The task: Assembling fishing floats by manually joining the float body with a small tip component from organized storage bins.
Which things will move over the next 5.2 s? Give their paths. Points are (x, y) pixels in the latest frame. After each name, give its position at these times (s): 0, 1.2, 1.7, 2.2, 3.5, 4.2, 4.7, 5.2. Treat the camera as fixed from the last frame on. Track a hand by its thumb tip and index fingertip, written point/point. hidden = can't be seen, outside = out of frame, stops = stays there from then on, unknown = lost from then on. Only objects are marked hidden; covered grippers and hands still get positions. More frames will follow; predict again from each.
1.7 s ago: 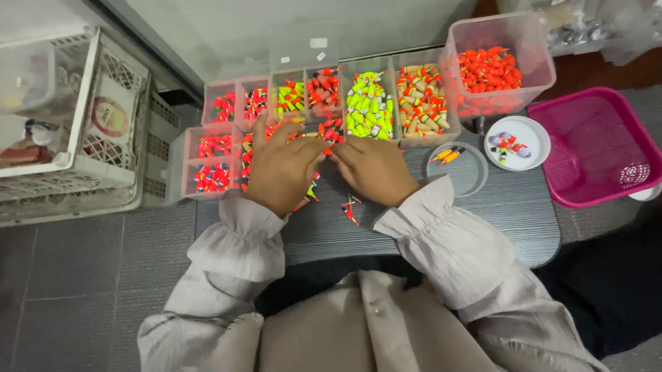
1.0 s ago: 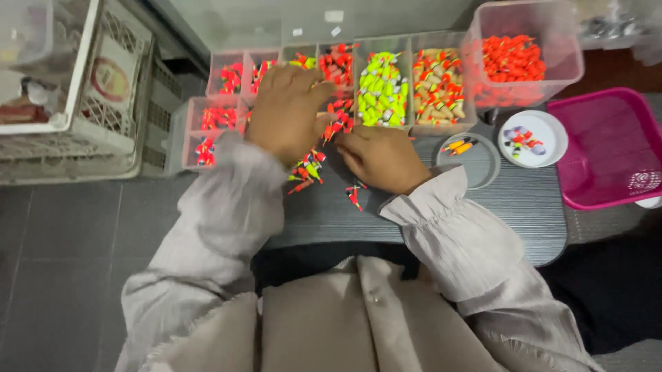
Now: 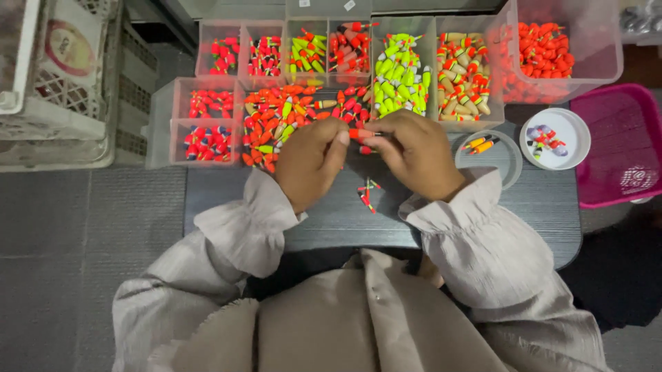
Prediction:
orange and salmon float: (361, 134) (350, 146) (350, 144) (349, 143) (348, 141) hidden hidden hidden
tan float with orange top: (325, 104) (325, 104) (325, 104) (325, 104) (325, 104) hidden hidden (352, 150)
left hand: (347, 137)/(348, 145) (330, 143)/(332, 151) (327, 142)/(333, 147) (326, 140)/(331, 149) (327, 138)/(334, 139) (281, 102)/(281, 76) (286, 103)/(284, 87) (343, 148)/(331, 147)
right hand: (365, 142)/(365, 127) (350, 157)/(353, 132) (359, 150)/(363, 139) (350, 150)/(350, 132) (357, 148)/(358, 130) (354, 58)/(362, 36) (317, 107)/(319, 99) (354, 158)/(354, 148)

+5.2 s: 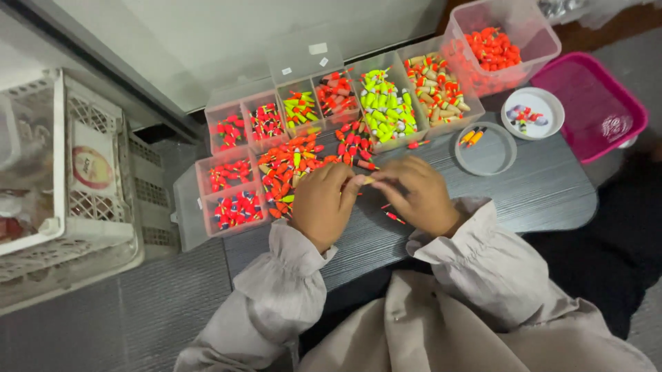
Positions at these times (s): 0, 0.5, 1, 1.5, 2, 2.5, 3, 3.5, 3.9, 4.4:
tan float with orange top: (367, 181) (375, 177) (379, 181) (379, 179) (383, 182) (382, 182) (381, 183) (379, 182) (376, 182) hidden
left hand: (365, 178)/(353, 181) (364, 174)/(361, 179) (365, 177)/(364, 181) (366, 177)/(365, 182) (369, 180)/(371, 184) (367, 179)/(369, 184) (366, 179)/(368, 183) (364, 178)/(366, 183) (364, 180)/(365, 183) (352, 176)/(353, 159)
right hand: (375, 184)/(373, 175) (382, 180)/(380, 172) (377, 186)/(379, 171) (380, 182)/(377, 171) (383, 183)/(378, 175) (379, 187)/(379, 175) (380, 184)/(379, 177) (377, 190)/(378, 174) (378, 187)/(376, 175) (429, 142)/(434, 135)

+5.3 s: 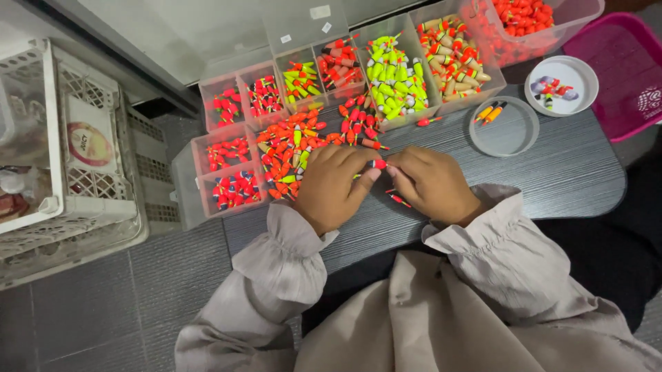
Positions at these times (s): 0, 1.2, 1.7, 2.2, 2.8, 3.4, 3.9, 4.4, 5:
neon yellow and white float: hidden hidden hidden hidden hidden (350, 180) (381, 174) stops
left hand: (378, 172)/(380, 157) (379, 172)/(382, 158) (379, 172)/(379, 164) (378, 173)/(383, 158) (379, 174)/(378, 162) (278, 187)/(264, 174) (385, 166)/(378, 170) (391, 173)/(387, 161) (383, 165)/(378, 165)
right hand: (392, 170)/(386, 165) (388, 174)/(386, 170) (385, 179)/(386, 175) (389, 174)/(386, 169) (390, 176)/(387, 171) (363, 185)/(361, 177) (388, 177)/(389, 175) (399, 170)/(395, 173) (394, 173)/(391, 172)

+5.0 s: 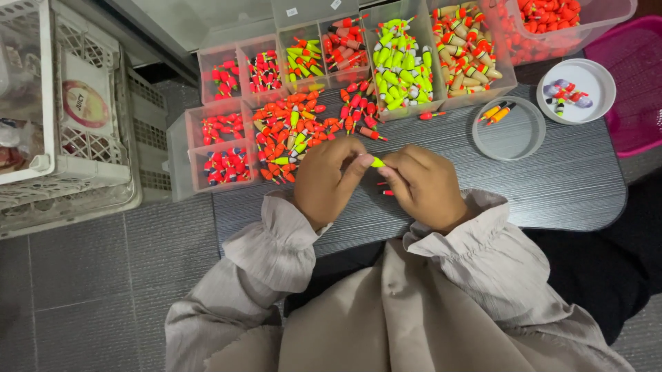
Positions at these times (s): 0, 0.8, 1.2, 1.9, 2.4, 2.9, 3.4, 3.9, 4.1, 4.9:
orange and salmon float: (370, 133) (370, 133) (370, 133) (370, 133) (370, 133) (370, 133) (359, 136) stops
left hand: (371, 158)/(368, 157) (368, 155)/(366, 159) (369, 156)/(369, 152) (371, 161)/(378, 146) (377, 161)/(375, 145) (337, 137)/(345, 122) (343, 134)/(345, 118) (354, 142)/(357, 136) (345, 134)/(350, 140) (341, 133)/(346, 135)
right hand: (384, 166)/(381, 165) (384, 164)/(379, 162) (383, 164)/(379, 160) (383, 163)/(383, 158) (383, 163)/(382, 159) (406, 96)/(414, 87) (369, 144)/(372, 136) (370, 145)/(366, 140) stops

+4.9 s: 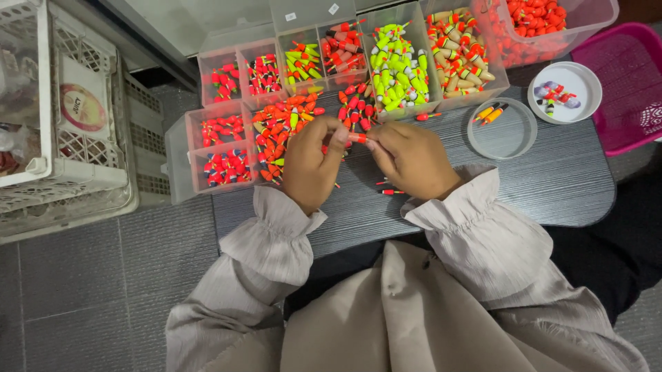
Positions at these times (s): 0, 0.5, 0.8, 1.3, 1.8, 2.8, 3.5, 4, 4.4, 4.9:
left hand: (344, 130)/(349, 133) (355, 137)/(363, 131) (361, 142)/(362, 130) (358, 138)/(366, 136) (362, 146)/(362, 130) (326, 128)/(327, 113) (368, 159)/(362, 153) (372, 163)/(372, 169) (367, 153)/(368, 161) (369, 152)/(371, 162)
right hand: (370, 143)/(367, 139) (380, 137)/(371, 138) (379, 133)/(372, 138) (379, 135)/(374, 140) (379, 134)/(373, 139) (343, 141)/(348, 138) (379, 163)/(371, 156) (377, 163)/(377, 151) (378, 158)/(378, 143) (383, 159)/(379, 147)

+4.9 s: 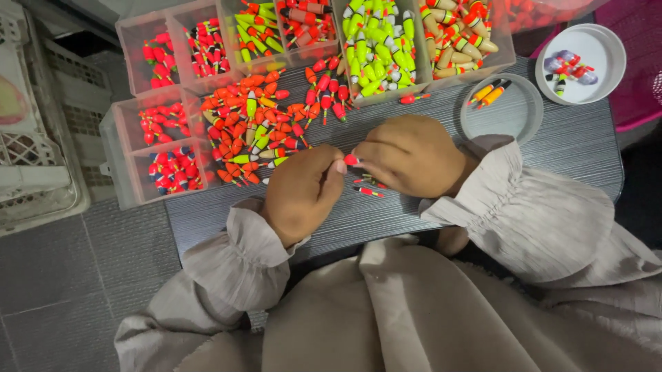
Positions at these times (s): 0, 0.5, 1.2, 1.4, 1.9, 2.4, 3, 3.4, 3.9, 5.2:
slim red float with black tip: (367, 191) (367, 191) (367, 191) (367, 191) (362, 178) (356, 165) (349, 164) (349, 164) (346, 163) (312, 130)
left hand: (340, 160)/(344, 167) (341, 162)/(344, 167) (338, 161)/(342, 166) (342, 162)/(345, 166) (230, 174)/(237, 178) (321, 169)/(307, 152) (349, 170)/(344, 164) (352, 170)/(346, 165) (348, 168)/(347, 162) (310, 144)/(313, 125)
right hand: (358, 166)/(354, 150) (353, 171)/(354, 151) (354, 166)/(352, 146) (355, 165)/(356, 148) (365, 201)/(369, 174) (357, 175)/(359, 162) (361, 170)/(358, 160) (362, 169)/(361, 160) (360, 167)/(363, 161) (363, 156)/(357, 142)

